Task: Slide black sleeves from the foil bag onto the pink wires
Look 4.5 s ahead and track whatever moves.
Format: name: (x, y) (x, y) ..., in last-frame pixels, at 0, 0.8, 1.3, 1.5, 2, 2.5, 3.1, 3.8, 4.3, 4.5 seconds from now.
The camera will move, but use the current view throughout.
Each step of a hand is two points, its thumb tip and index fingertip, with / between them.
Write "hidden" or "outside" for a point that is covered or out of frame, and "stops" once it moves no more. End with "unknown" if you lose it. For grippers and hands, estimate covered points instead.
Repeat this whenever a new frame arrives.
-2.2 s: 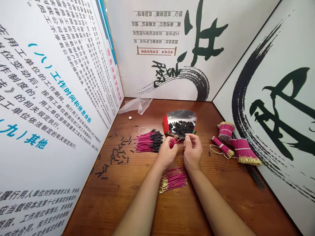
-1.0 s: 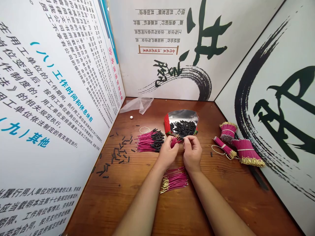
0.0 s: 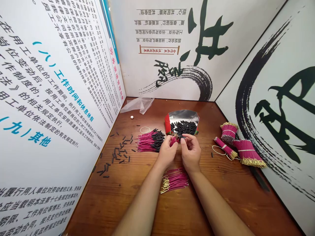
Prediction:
small black sleeve: hidden hidden (178, 128) (178, 124) (175, 137) (178, 136) (178, 136) (177, 135) stops
right hand: (181, 139)/(182, 136) (181, 129)/(179, 128) (180, 128)/(178, 131) (181, 126)/(179, 126) (177, 139)/(177, 139) (182, 138)/(179, 137) (184, 138)/(180, 137) (181, 138)/(178, 135) (178, 139)/(177, 135) (177, 139)/(177, 135)

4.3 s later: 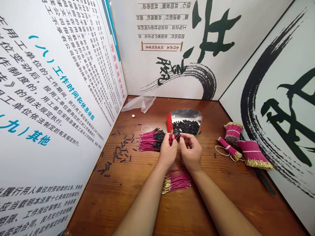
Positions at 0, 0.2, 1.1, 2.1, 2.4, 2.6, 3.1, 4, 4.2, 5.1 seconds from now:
right hand: (181, 138)/(180, 135) (179, 139)/(179, 135) (181, 139)/(180, 137) (180, 139)/(178, 135) (178, 140)/(177, 131) (178, 141)/(176, 135) (180, 139)/(179, 138) (179, 141)/(180, 141) (177, 141)/(179, 140) (185, 138)/(186, 138)

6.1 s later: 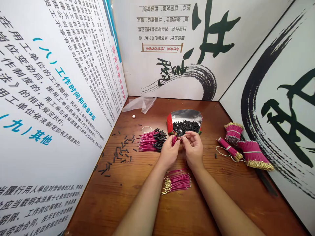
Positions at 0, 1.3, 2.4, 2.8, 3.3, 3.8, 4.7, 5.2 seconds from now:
right hand: (183, 137)/(186, 134) (188, 137)/(189, 134) (180, 136)/(183, 134) (181, 136)/(185, 133) (181, 136)/(184, 133) (186, 124)/(187, 122) (187, 126)/(186, 129) (184, 128)/(181, 128)

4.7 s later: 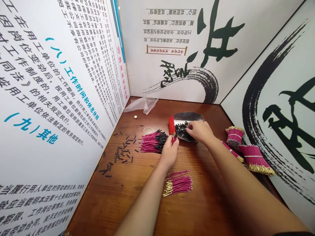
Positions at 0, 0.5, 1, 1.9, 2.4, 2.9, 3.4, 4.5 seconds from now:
small black sleeve: hidden (183, 129) (183, 131) (187, 136) (187, 137) (182, 136) (180, 136) hidden
left hand: (181, 138)/(178, 141) (180, 138)/(179, 140) (181, 138)/(179, 139) (181, 140)/(180, 141) (182, 139)/(180, 140) (181, 139)/(180, 140) (182, 139)/(180, 139) (175, 140)/(177, 142)
right hand: (188, 128)/(188, 131) (186, 130)/(183, 130) (185, 130)/(183, 131) (190, 135)/(190, 135) (190, 135)/(190, 135) (180, 139)/(186, 134) (179, 139)/(183, 136) (188, 131)/(185, 134)

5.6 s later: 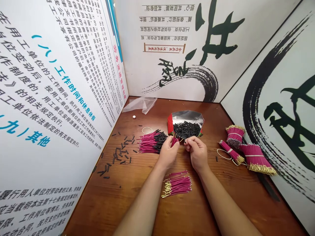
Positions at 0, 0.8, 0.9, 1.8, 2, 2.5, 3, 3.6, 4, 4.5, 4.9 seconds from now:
small black sleeve: (185, 140) (184, 139) (184, 139) (184, 138) (182, 136) (181, 137) (180, 137) (177, 137) (177, 137) hidden hidden
left hand: (182, 141)/(179, 142) (182, 143)/(180, 144) (181, 142)/(180, 144) (182, 143)/(180, 144) (180, 142)/(179, 143) (182, 141)/(180, 141) (181, 140)/(179, 139) (180, 139)/(179, 140) (180, 139)/(178, 140) (177, 141)/(174, 141) (171, 137)/(175, 143)
right hand: (188, 139)/(187, 145) (187, 140)/(186, 139) (187, 140)/(186, 139) (188, 140)/(184, 138) (185, 139)/(183, 135) (183, 140)/(180, 133) (179, 140)/(183, 134) (178, 140)/(179, 136) (177, 140)/(179, 136) (182, 140)/(182, 136) (187, 133)/(184, 131)

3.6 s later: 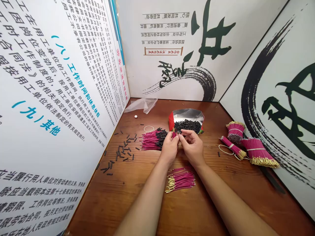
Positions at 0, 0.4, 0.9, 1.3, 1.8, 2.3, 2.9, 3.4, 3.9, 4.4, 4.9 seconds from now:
small black sleeve: hidden hidden hidden hidden hidden (185, 127) (184, 130) (184, 130) (181, 131) (177, 131) hidden
left hand: (182, 133)/(180, 135) (181, 134)/(179, 135) (178, 136)/(176, 137) (173, 132)/(177, 138) (177, 133)/(175, 136) (179, 132)/(175, 136) (182, 136)/(179, 138) (181, 136)/(178, 138) (182, 135)/(178, 137) (181, 132)/(177, 135) unknown
right hand: (179, 135)/(180, 131) (179, 135)/(180, 131) (183, 134)/(183, 131) (188, 127)/(184, 126) (185, 130)/(183, 130) (186, 126)/(184, 128) (187, 129)/(184, 129) (188, 129)/(185, 130) (182, 131)/(182, 129) (177, 134)/(179, 130) (185, 133)/(183, 131)

